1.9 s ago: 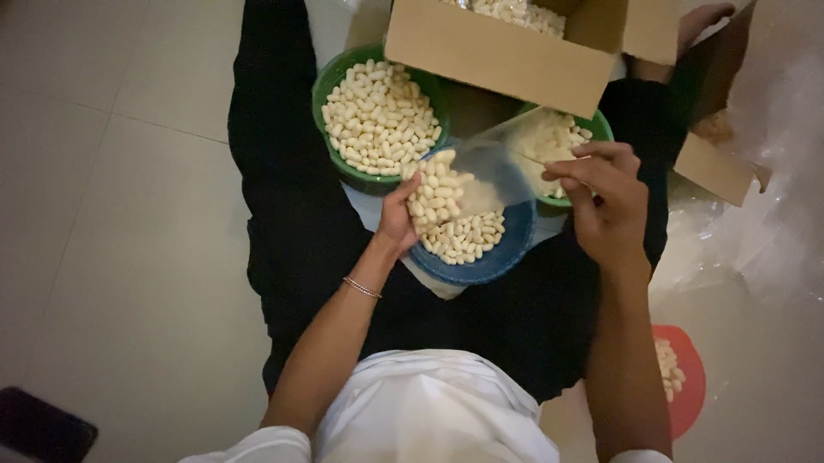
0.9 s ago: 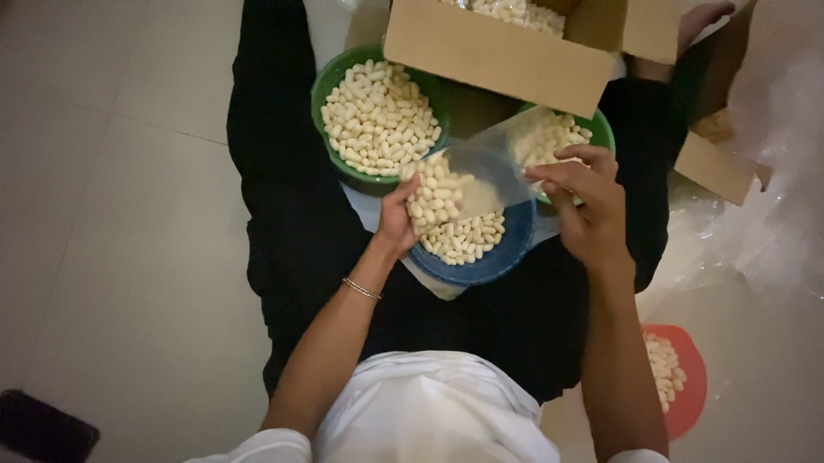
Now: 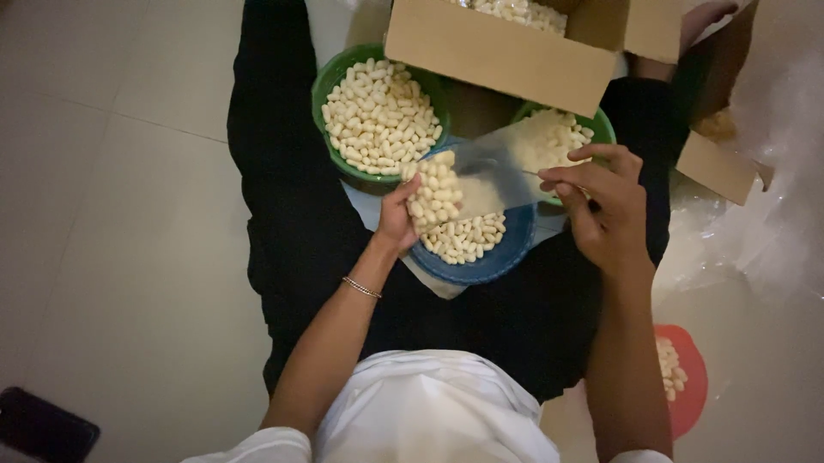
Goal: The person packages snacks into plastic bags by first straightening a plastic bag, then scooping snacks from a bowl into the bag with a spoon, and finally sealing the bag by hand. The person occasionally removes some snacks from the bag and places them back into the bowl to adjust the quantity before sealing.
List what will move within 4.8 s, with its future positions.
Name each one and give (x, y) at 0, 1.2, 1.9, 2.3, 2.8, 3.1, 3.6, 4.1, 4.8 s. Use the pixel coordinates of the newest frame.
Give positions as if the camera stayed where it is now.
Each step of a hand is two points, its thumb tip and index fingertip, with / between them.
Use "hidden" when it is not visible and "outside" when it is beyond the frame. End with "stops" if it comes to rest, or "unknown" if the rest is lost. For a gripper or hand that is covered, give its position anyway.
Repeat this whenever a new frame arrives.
clear plastic bag filled with snacks: (463, 180) (432, 108) (428, 151) (427, 151) (427, 151) (427, 154) (444, 163) (446, 167) (422, 148)
metal spoon: (523, 171) (503, 206) (476, 223) (477, 227) (470, 227) (502, 218) (687, 129) (522, 152) (615, 181)
left hand: (416, 174)/(439, 167) (462, 172)/(413, 105) (370, 150)/(399, 137) (368, 149)/(399, 140) (372, 152)/(399, 143) (376, 148)/(406, 141) (391, 163)/(417, 151) (392, 158)/(410, 152) (368, 150)/(394, 133)
right hand: (555, 178)/(541, 174) (536, 218)/(526, 209) (497, 226)/(486, 219) (502, 225)/(490, 222) (499, 223)/(485, 220) (538, 218)/(524, 215) (762, 139)/(734, 123) (562, 141)/(545, 145) (668, 198)/(657, 189)

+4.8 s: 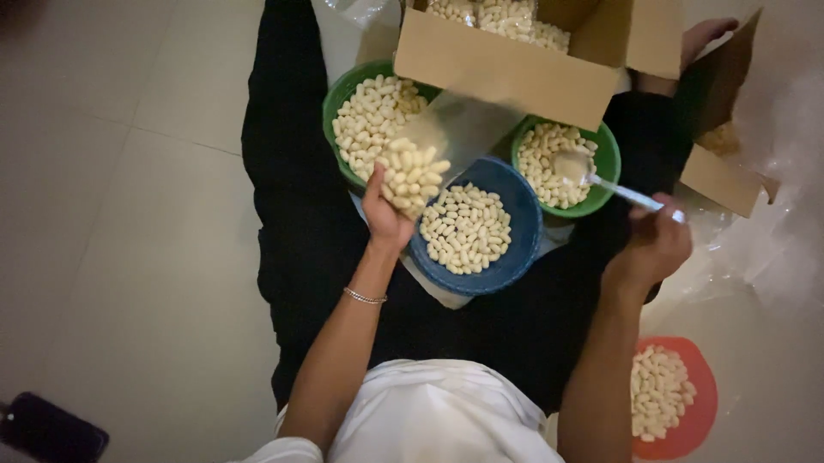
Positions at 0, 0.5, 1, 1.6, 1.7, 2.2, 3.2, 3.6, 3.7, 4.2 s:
clear plastic bag filled with snacks: (429, 157) (473, 170) (523, 213) (495, 203) (493, 204) (490, 209) (461, 235) (461, 233) (462, 232) (480, 221)
metal spoon: (618, 189) (486, 260) (486, 260) (486, 260) (486, 260) (486, 260) hidden hidden hidden hidden
left hand: (376, 159)/(401, 142) (436, 216)/(419, 156) (493, 251)/(477, 184) (479, 182)/(483, 199) (475, 180)/(481, 194) (465, 174)/(475, 188) (461, 225)/(458, 213) (460, 228)/(455, 209) (461, 222)/(457, 208) (462, 203)/(450, 195)
right hand: (673, 206)/(662, 198) (510, 253)/(523, 249) (579, 197)/(531, 198) (517, 197)/(518, 202) (516, 199)/(520, 202) (524, 207)/(529, 198) (492, 220)/(489, 220) (470, 237)/(471, 234) (476, 232)/(477, 229) (513, 224)/(539, 214)

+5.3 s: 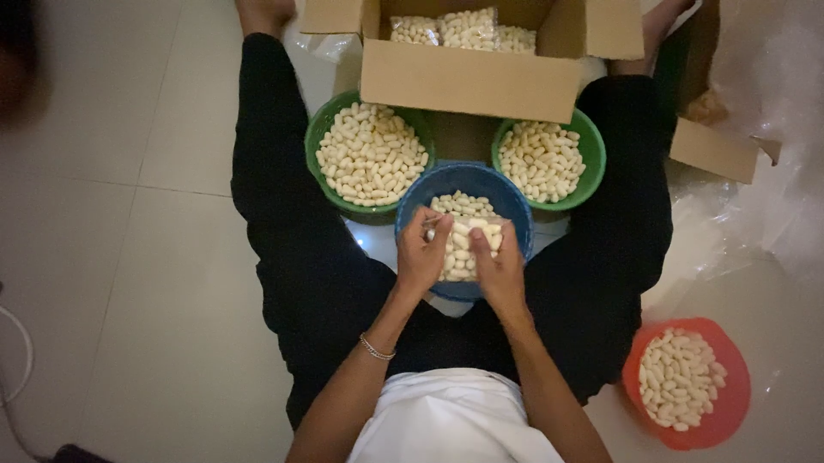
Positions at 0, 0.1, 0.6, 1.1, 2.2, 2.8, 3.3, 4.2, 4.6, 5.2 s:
left hand: (452, 215)/(445, 227) (475, 235)/(458, 220) (484, 248)/(461, 225) (475, 238)/(460, 232) (473, 244)/(449, 221) (479, 253)/(432, 209) (474, 230)/(463, 230) (480, 258)/(466, 241) (469, 233)/(460, 249) (458, 225)/(453, 255)
right hand: (471, 231)/(481, 234) (479, 221)/(487, 224) (488, 221)/(484, 235) (485, 223)/(484, 233) (484, 224)/(479, 253) (481, 225)/(483, 254) (484, 219)/(484, 235) (479, 224)/(484, 250) (497, 223)/(485, 257) (499, 219)/(492, 253)

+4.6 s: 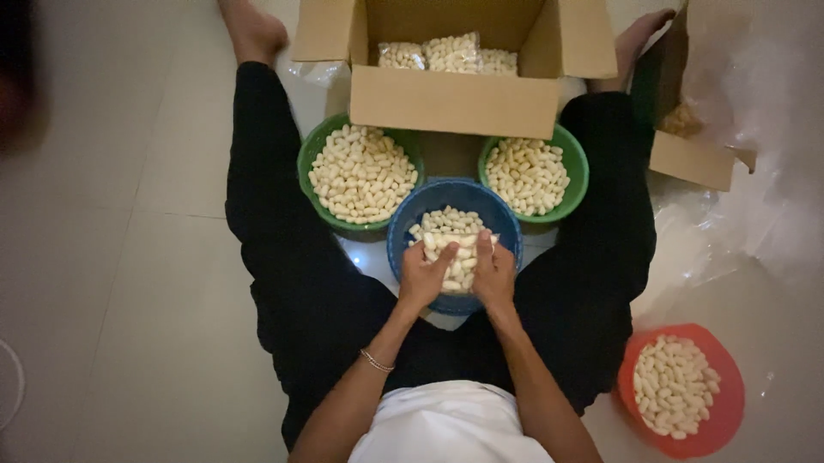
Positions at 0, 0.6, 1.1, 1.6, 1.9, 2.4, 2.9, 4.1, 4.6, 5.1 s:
clear plastic bag filled with snacks: (457, 258) (457, 260) (457, 259) (461, 258) (458, 250) (461, 120) (433, 66) (410, 50) stops
left hand: (459, 241)/(451, 257) (448, 234)/(443, 263) (481, 273)/(458, 243) (468, 247)/(456, 258) (453, 224)/(451, 239) (431, 151)/(400, 119) (375, 215)/(372, 208) (389, 234)/(388, 224) (390, 243)/(392, 240) (445, 249)/(457, 248)
right hand: (485, 231)/(475, 265) (487, 227)/(481, 260) (490, 230)/(478, 246) (487, 232)/(477, 254) (491, 223)/(474, 242) (482, 119)/(484, 135) (439, 75)/(447, 73) (682, 231)/(690, 223) (640, 286)/(633, 282) (510, 260)/(509, 255)

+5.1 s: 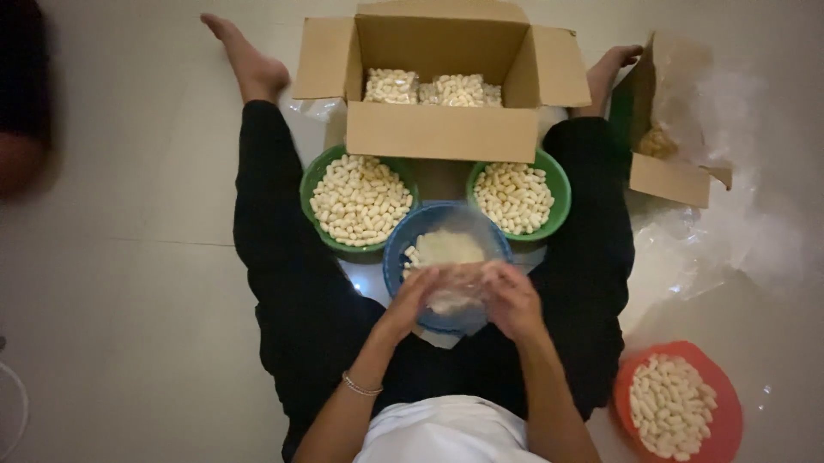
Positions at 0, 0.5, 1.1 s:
empty clear plastic bag: (456, 268) (425, 243) (428, 247)
left hand: (433, 268)/(445, 268) (418, 228)/(419, 230) (402, 214)/(391, 225)
right hand: (494, 278)/(494, 273) (454, 286)/(457, 261) (472, 273)/(483, 262)

